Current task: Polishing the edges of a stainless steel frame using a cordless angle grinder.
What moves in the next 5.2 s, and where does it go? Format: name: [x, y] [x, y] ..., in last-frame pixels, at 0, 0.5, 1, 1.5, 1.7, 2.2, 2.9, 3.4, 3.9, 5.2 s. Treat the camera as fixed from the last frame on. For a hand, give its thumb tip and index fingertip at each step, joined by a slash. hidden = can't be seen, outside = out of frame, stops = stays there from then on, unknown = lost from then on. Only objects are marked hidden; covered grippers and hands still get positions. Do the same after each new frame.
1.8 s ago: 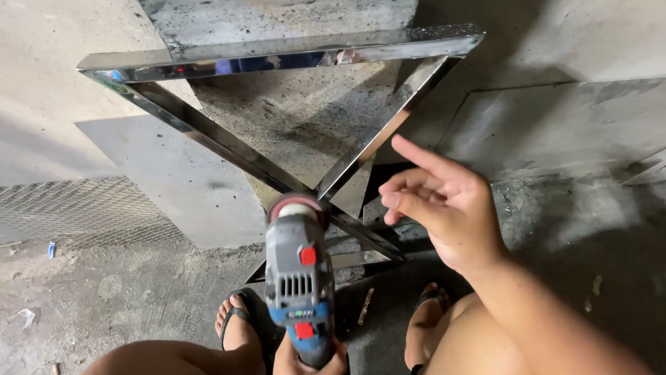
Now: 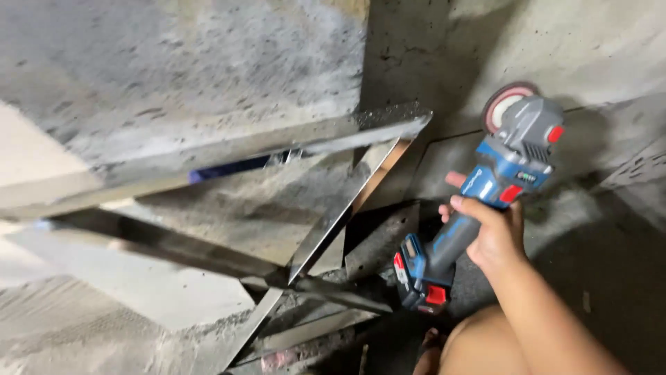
gray and blue cordless angle grinder: [497, 185] [496, 155] [518, 168] [496, 171] [494, 173] [490, 184] [485, 186] [488, 184] [495, 180] [486, 181]
right hand: [458, 201]/[464, 172] [464, 173]/[467, 148] [475, 185]/[499, 128] [452, 196]/[465, 150] [452, 196]/[464, 151] [451, 203]/[463, 159] [446, 197]/[459, 155] [446, 196]/[464, 158] [456, 194]/[468, 155] [450, 193]/[466, 159]

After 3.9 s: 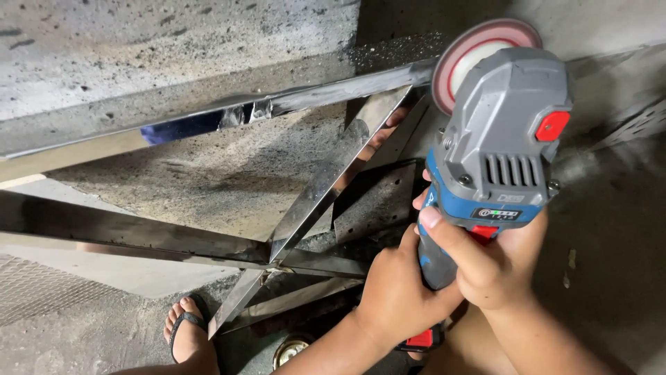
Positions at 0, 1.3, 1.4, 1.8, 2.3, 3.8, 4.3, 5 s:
gray and blue cordless angle grinder: [487, 194] [476, 194] [485, 191] [463, 200] [492, 187] [476, 198] [456, 209] [470, 203]
left hand: [464, 277]/[427, 242] [463, 275]/[432, 235] [465, 274]/[431, 234] [458, 274]/[439, 235] [468, 271]/[431, 232] [461, 277]/[438, 232] [461, 276]/[454, 242] [461, 277]/[436, 236]
right hand: [437, 221]/[452, 169] [429, 221]/[449, 176] [434, 215]/[462, 168] [419, 228]/[456, 163] [440, 212]/[464, 164] [429, 220]/[459, 181] [418, 237]/[456, 174] [424, 225]/[462, 171]

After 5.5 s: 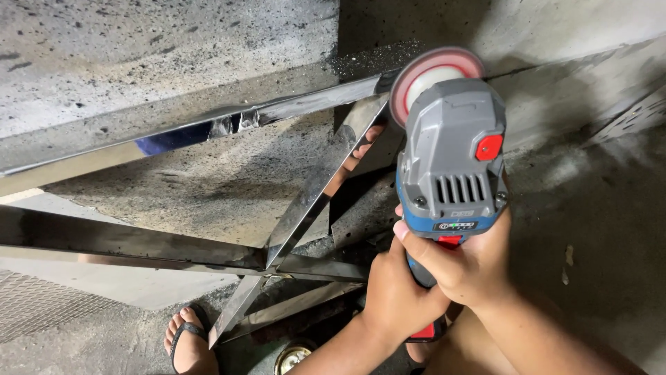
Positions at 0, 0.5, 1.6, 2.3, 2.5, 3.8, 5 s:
gray and blue cordless angle grinder: [451, 206] [456, 201] [451, 209] [456, 204] [438, 212] [455, 203] [452, 203]
right hand: [409, 232]/[432, 181] [410, 226]/[425, 195] [408, 233]/[419, 199] [409, 228]/[427, 193] [398, 241]/[425, 186] [408, 229]/[426, 190] [405, 228]/[429, 184]

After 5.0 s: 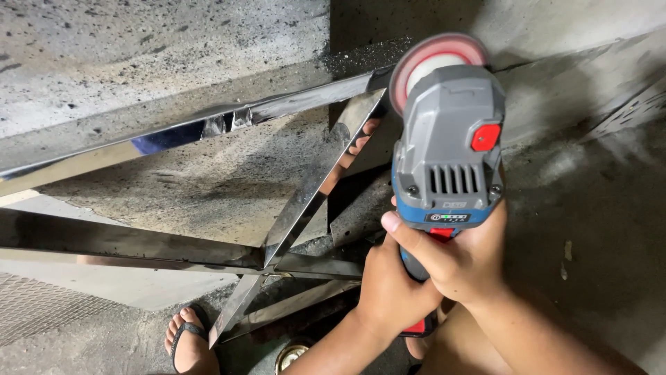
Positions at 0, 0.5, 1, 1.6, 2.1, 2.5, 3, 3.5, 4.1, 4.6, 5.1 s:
gray and blue cordless angle grinder: [445, 198] [459, 187] [446, 194] [456, 187] [433, 199] [433, 195] [417, 200] [417, 203] [420, 201] [413, 203] [412, 204]
left hand: [444, 269]/[426, 232] [448, 264]/[416, 230] [444, 265]/[427, 232] [444, 267]/[416, 230] [436, 263]/[427, 226] [434, 262]/[422, 224] [428, 261]/[420, 225] [434, 263]/[425, 230] [428, 261]/[424, 230] stops
right hand: [397, 224]/[420, 179] [408, 214]/[428, 169] [398, 223]/[415, 180] [403, 211]/[430, 166] [386, 225]/[417, 171] [382, 221]/[402, 196] [374, 228]/[398, 164] [376, 231]/[407, 162] [378, 229]/[400, 167] [374, 231]/[402, 163] [373, 232]/[400, 165]

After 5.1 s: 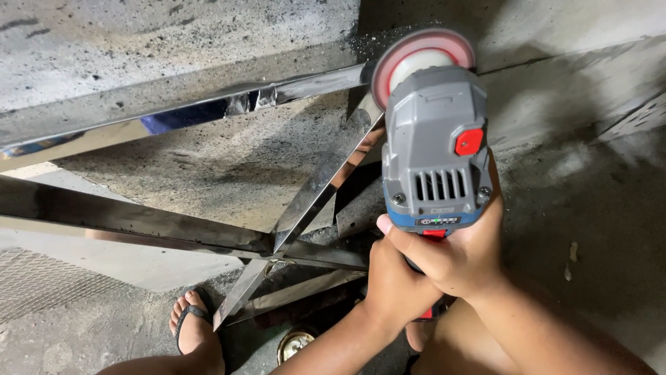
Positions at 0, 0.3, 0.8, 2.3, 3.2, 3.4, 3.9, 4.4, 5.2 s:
gray and blue cordless angle grinder: [436, 201] [431, 206] [417, 209] [415, 207] [435, 201] [418, 207] [419, 209] [390, 215] [392, 209]
left hand: [447, 261]/[439, 228] [451, 258]/[442, 234] [444, 253]/[437, 234] [439, 270]/[430, 243] [444, 261]/[437, 228] [440, 255]/[431, 227] [441, 256]/[431, 231] [427, 256]/[418, 231] [413, 265]/[405, 234]
right hand: [395, 227]/[429, 159] [394, 230]/[429, 160] [384, 233]/[413, 157] [379, 233]/[408, 159] [389, 228]/[428, 155] [377, 232]/[413, 162] [378, 235]/[414, 163] [353, 242]/[386, 164] [349, 239]/[377, 166]

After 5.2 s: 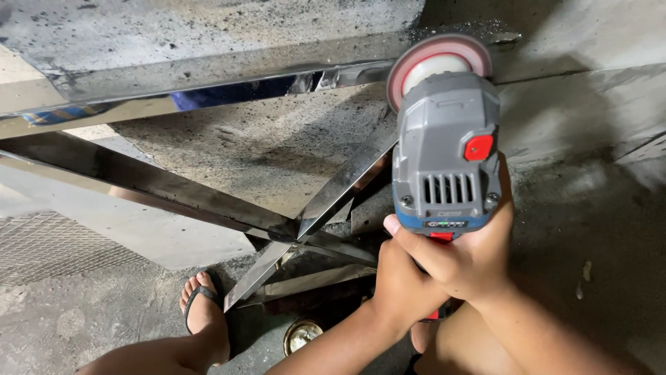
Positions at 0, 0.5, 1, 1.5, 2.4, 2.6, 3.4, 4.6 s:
gray and blue cordless angle grinder: [444, 204] [399, 213] [379, 218] [408, 210] [387, 220] [404, 218] [380, 225] [415, 210]
left hand: [455, 262]/[448, 232] [448, 275]/[441, 247] [434, 255]/[427, 226] [425, 254]/[419, 231] [425, 252]/[417, 229] [429, 255]/[421, 229] [429, 251]/[421, 223] [438, 262]/[427, 235]
right hand: [403, 228]/[443, 159] [374, 234]/[414, 152] [355, 239]/[387, 150] [367, 233]/[405, 160] [351, 245]/[384, 166] [364, 243]/[401, 169] [350, 247]/[386, 165] [368, 230]/[413, 166]

